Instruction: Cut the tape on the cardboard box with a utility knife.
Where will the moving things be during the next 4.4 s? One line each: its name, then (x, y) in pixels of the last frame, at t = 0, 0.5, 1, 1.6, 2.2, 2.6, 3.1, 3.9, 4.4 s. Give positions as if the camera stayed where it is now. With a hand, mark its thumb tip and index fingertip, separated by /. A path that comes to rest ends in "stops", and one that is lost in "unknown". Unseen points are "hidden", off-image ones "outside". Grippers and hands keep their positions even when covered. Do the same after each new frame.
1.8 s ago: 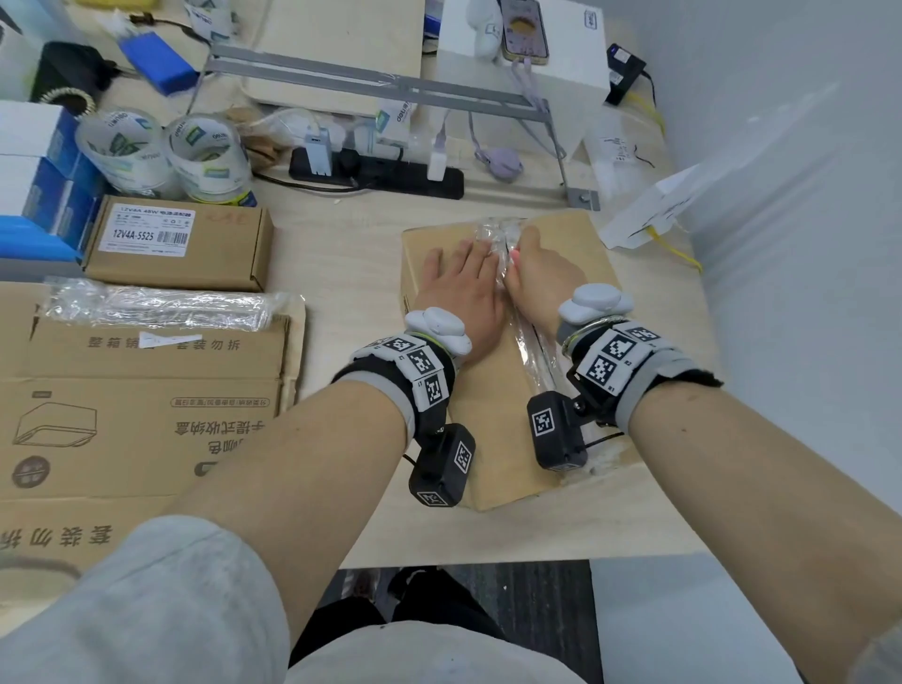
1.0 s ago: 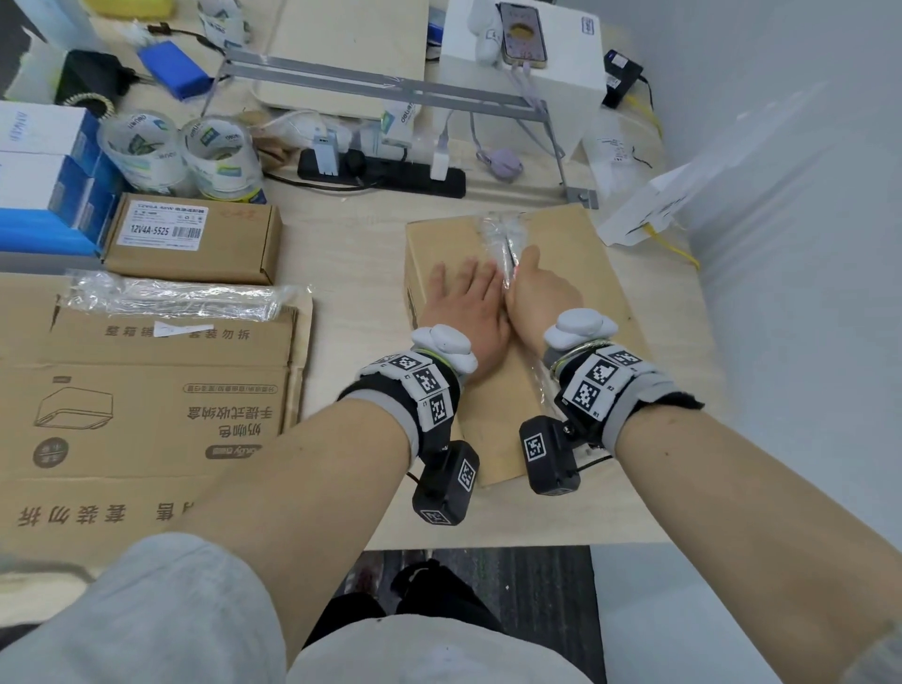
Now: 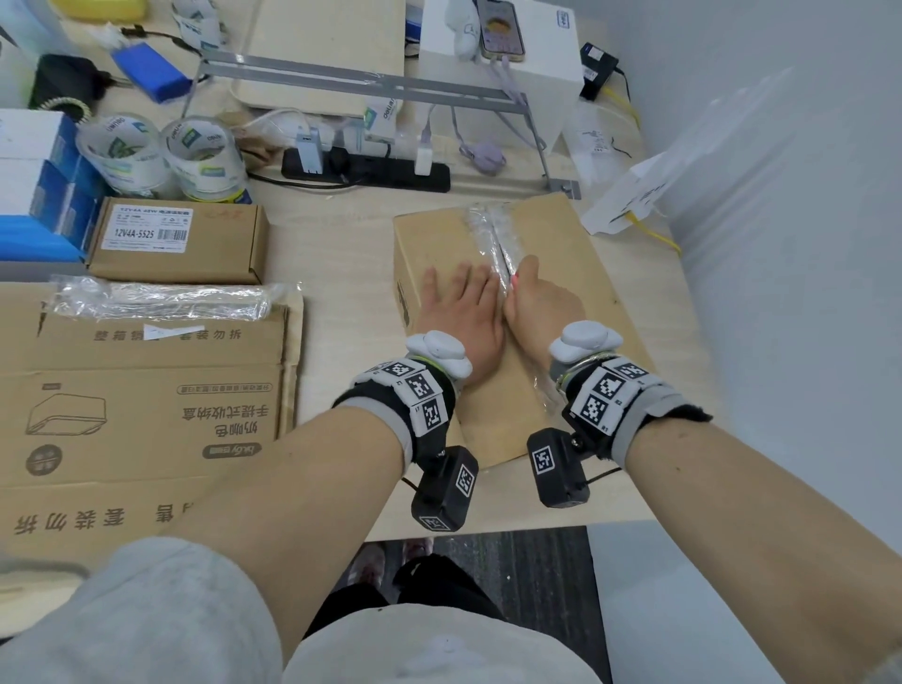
left hand: (499, 306)/(492, 271) (497, 308)/(491, 275) (502, 316)/(498, 277) (508, 331)/(503, 295) (504, 333)/(500, 293) (504, 333)/(501, 294) (522, 356)/(519, 319) (513, 360)/(516, 319) (533, 400)/(537, 354)
right hand: (515, 284)/(525, 271) (511, 288)/(520, 273) (522, 301)/(532, 287) (525, 314)/(536, 303) (529, 328)/(541, 316) (537, 338)/(547, 323) (537, 340)/(547, 328) (558, 368)/(560, 351) (559, 370)/(566, 356)

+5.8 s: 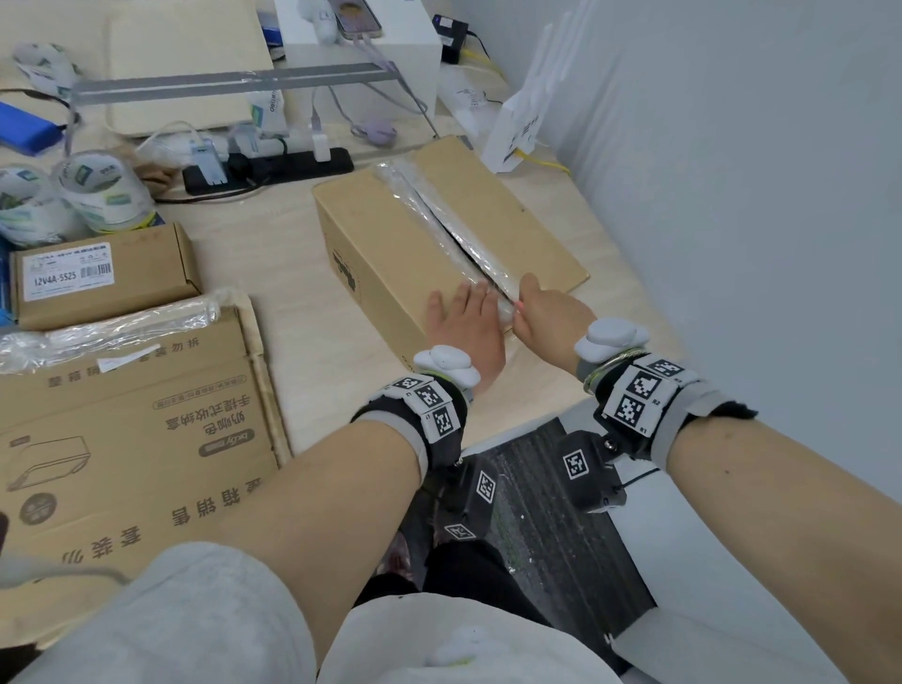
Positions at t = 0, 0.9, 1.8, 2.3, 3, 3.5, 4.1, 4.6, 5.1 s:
taped brown cardboard box: (443, 248) (452, 247) (465, 256) (457, 264) (469, 272) stops
small pink utility knife: (519, 305) (543, 330) (556, 292) (549, 296) (590, 329) (574, 334) (570, 338) (554, 346) (590, 336)
left hand: (493, 319)/(490, 283) (500, 316)/(500, 286) (508, 313)/(498, 292) (505, 315)/(496, 302) (539, 316)/(532, 310) (532, 318)/(531, 315) (531, 313)/(536, 315) (536, 310)/(535, 307) (536, 296)/(548, 277)
right hand: (521, 307)/(526, 297) (539, 334)/(543, 321) (551, 293)/(556, 285) (546, 294)/(548, 290) (577, 328)/(579, 319) (572, 340)/(571, 330) (569, 346)/(563, 343) (547, 349)/(539, 354) (589, 345)/(586, 333)

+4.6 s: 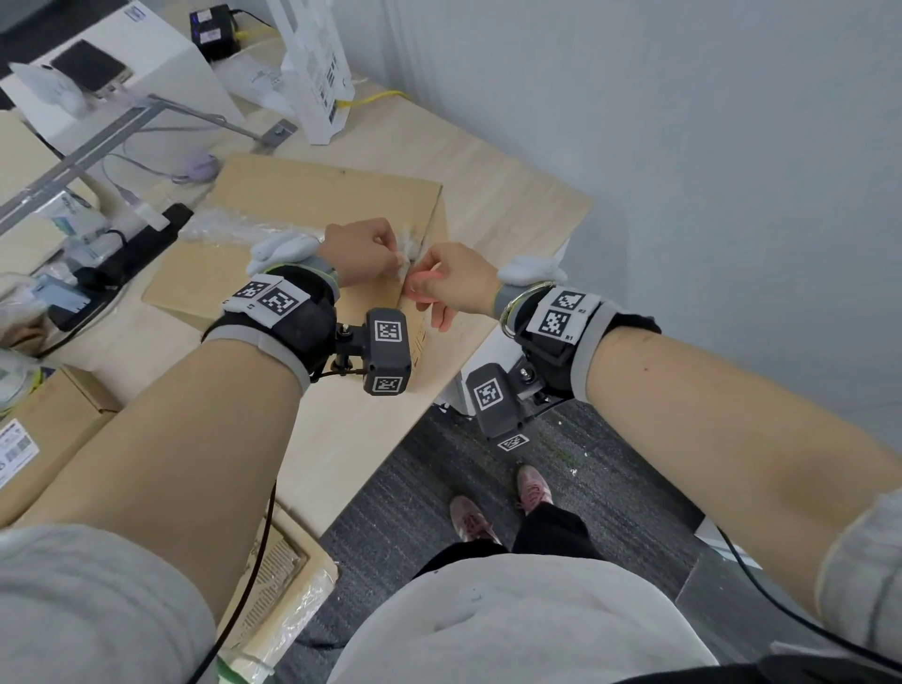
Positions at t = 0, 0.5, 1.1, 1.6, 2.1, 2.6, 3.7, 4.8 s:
taped brown cardboard box: (306, 260) (304, 258) (307, 254) (305, 254) (305, 254) (306, 253) (307, 266) (401, 260)
small pink utility knife: (421, 281) (450, 251) (447, 243) (441, 243) (436, 248) (432, 263) (307, 281) (455, 258)
left hand: (393, 256)/(392, 254) (384, 244)/(387, 218) (401, 255)/(411, 224) (405, 268)/(411, 229) (403, 265)/(409, 231) (399, 261)/(409, 230) (235, 283)/(197, 265) (387, 326)/(380, 303)
right hand: (417, 287)/(412, 296) (454, 260)/(447, 251) (447, 248)/(445, 243) (441, 244)/(442, 245) (440, 243)/(440, 247) (433, 255)/(432, 266) (315, 353)/(312, 299) (407, 349)/(441, 267)

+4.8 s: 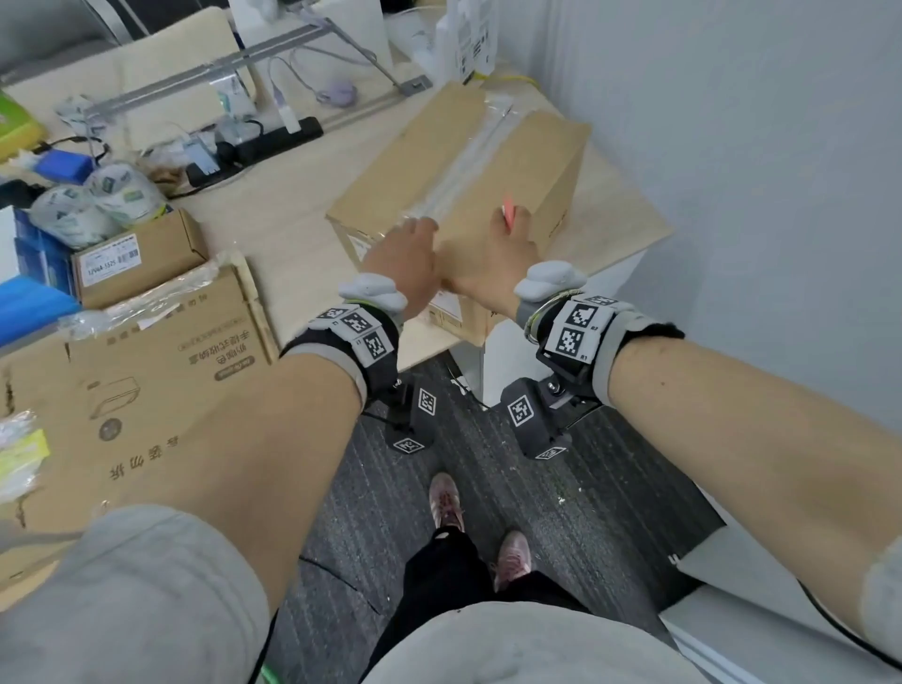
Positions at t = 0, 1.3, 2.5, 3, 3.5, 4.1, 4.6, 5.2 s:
taped brown cardboard box: (462, 197) (432, 172) (427, 172) stops
small pink utility knife: (509, 213) (541, 195) (519, 215) (495, 195) (493, 198) (510, 210) (513, 224) (505, 229)
left hand: (428, 248)/(431, 231) (491, 234)/(472, 202) (475, 201)/(477, 201) (478, 208)/(470, 198) (471, 200)/(467, 194) (481, 199)/(471, 191) (477, 211)/(471, 203) (485, 215)/(469, 208)
right hand: (437, 274)/(495, 220) (542, 195)/(536, 170) (518, 212)/(518, 208) (490, 194)/(483, 189) (500, 199)/(495, 205) (509, 206)/(509, 209) (510, 224)/(508, 221) (509, 228)/(503, 228)

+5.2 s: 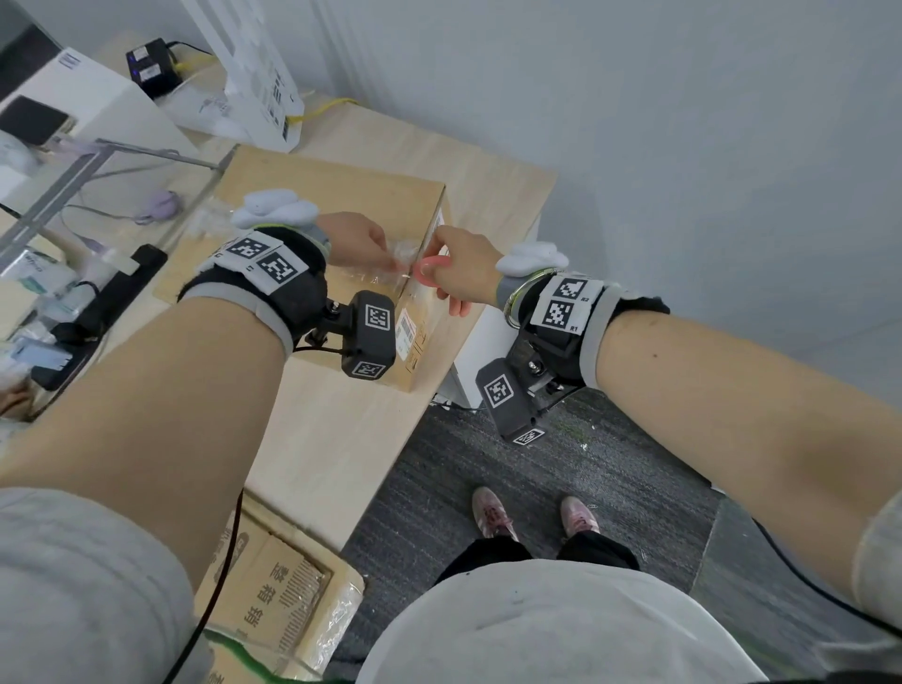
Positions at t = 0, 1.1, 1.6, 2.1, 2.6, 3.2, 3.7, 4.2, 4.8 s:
small pink utility knife: (431, 267) (425, 283) (445, 247) (446, 237) stops
left hand: (401, 262)/(380, 262) (410, 254)/(377, 261) (383, 240)/(411, 202) (392, 260)/(408, 218) (388, 253)/(410, 215) (395, 260)/(426, 190) (398, 242)/(422, 196) stops
right hand: (435, 264)/(427, 266) (426, 282)/(423, 292) (444, 244)/(446, 244) (445, 233)/(449, 235) (448, 235)/(441, 238) (454, 233)/(451, 235) (456, 227)/(451, 228) (459, 221)/(453, 224) (447, 228)/(447, 231)

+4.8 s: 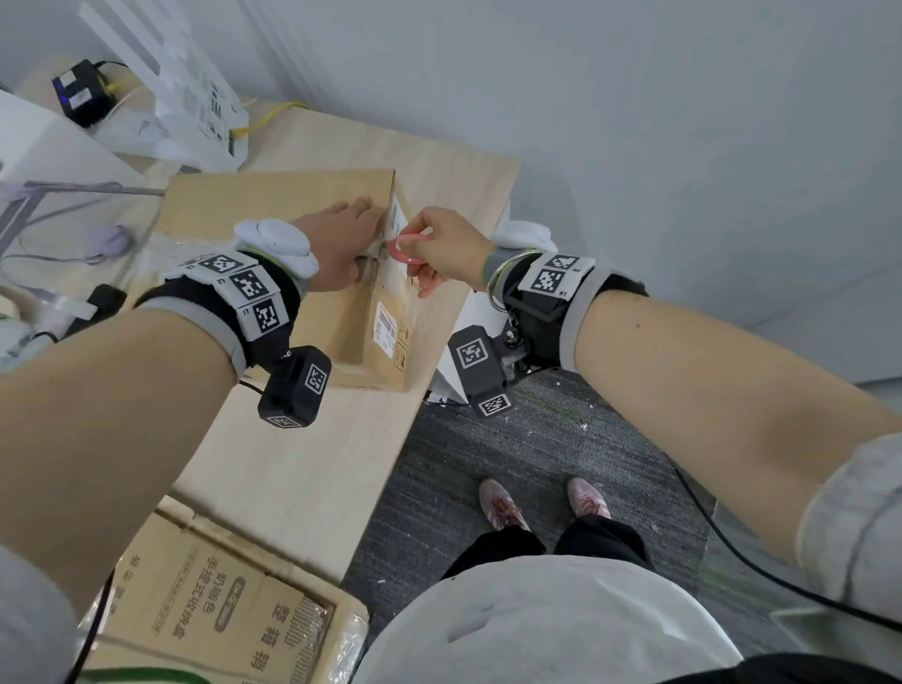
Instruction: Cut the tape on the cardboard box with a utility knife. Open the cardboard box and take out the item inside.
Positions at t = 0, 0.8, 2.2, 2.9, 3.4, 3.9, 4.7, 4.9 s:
taped brown cardboard box: (268, 272) (264, 275) (256, 286) (256, 286) (254, 284) (258, 316) (328, 336) (339, 348)
small pink utility knife: (404, 247) (405, 209) hidden hidden hidden hidden hidden hidden
left hand: (356, 259)/(376, 203) (360, 261)/(344, 215) unknown
right hand: (402, 241)/(403, 243) (402, 202)/(404, 199) (178, 369)/(191, 305) (245, 360)/(251, 281) (224, 348)/(263, 284) (213, 341)/(220, 259) (347, 313)/(325, 332) (402, 371)/(370, 347)

